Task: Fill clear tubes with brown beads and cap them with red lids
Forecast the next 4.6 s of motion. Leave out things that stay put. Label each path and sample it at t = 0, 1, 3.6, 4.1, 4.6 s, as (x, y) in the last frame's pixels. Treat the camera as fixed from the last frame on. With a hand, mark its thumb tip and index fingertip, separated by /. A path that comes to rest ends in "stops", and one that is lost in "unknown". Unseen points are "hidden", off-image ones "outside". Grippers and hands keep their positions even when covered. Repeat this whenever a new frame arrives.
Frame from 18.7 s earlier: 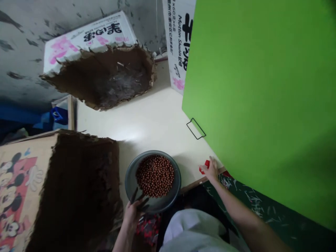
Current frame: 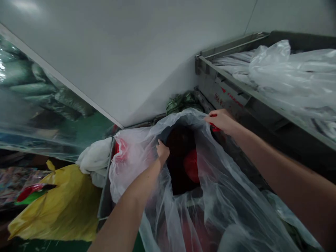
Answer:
dark gray round basin: (176, 142) hidden (116, 198) stops
bunch of red lids: (215, 126) (210, 143) hidden (210, 164) hidden
large translucent plastic bag: (202, 193) (199, 201) hidden (194, 160) (184, 164)
right hand: (203, 120)/(207, 121) (200, 135)/(203, 138) unknown

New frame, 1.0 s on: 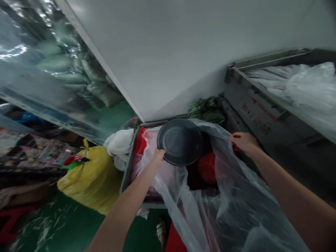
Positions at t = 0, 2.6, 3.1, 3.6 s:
bunch of red lids: (237, 146) hidden (228, 167) hidden
large translucent plastic bag: (220, 193) hidden (212, 161) (199, 163)

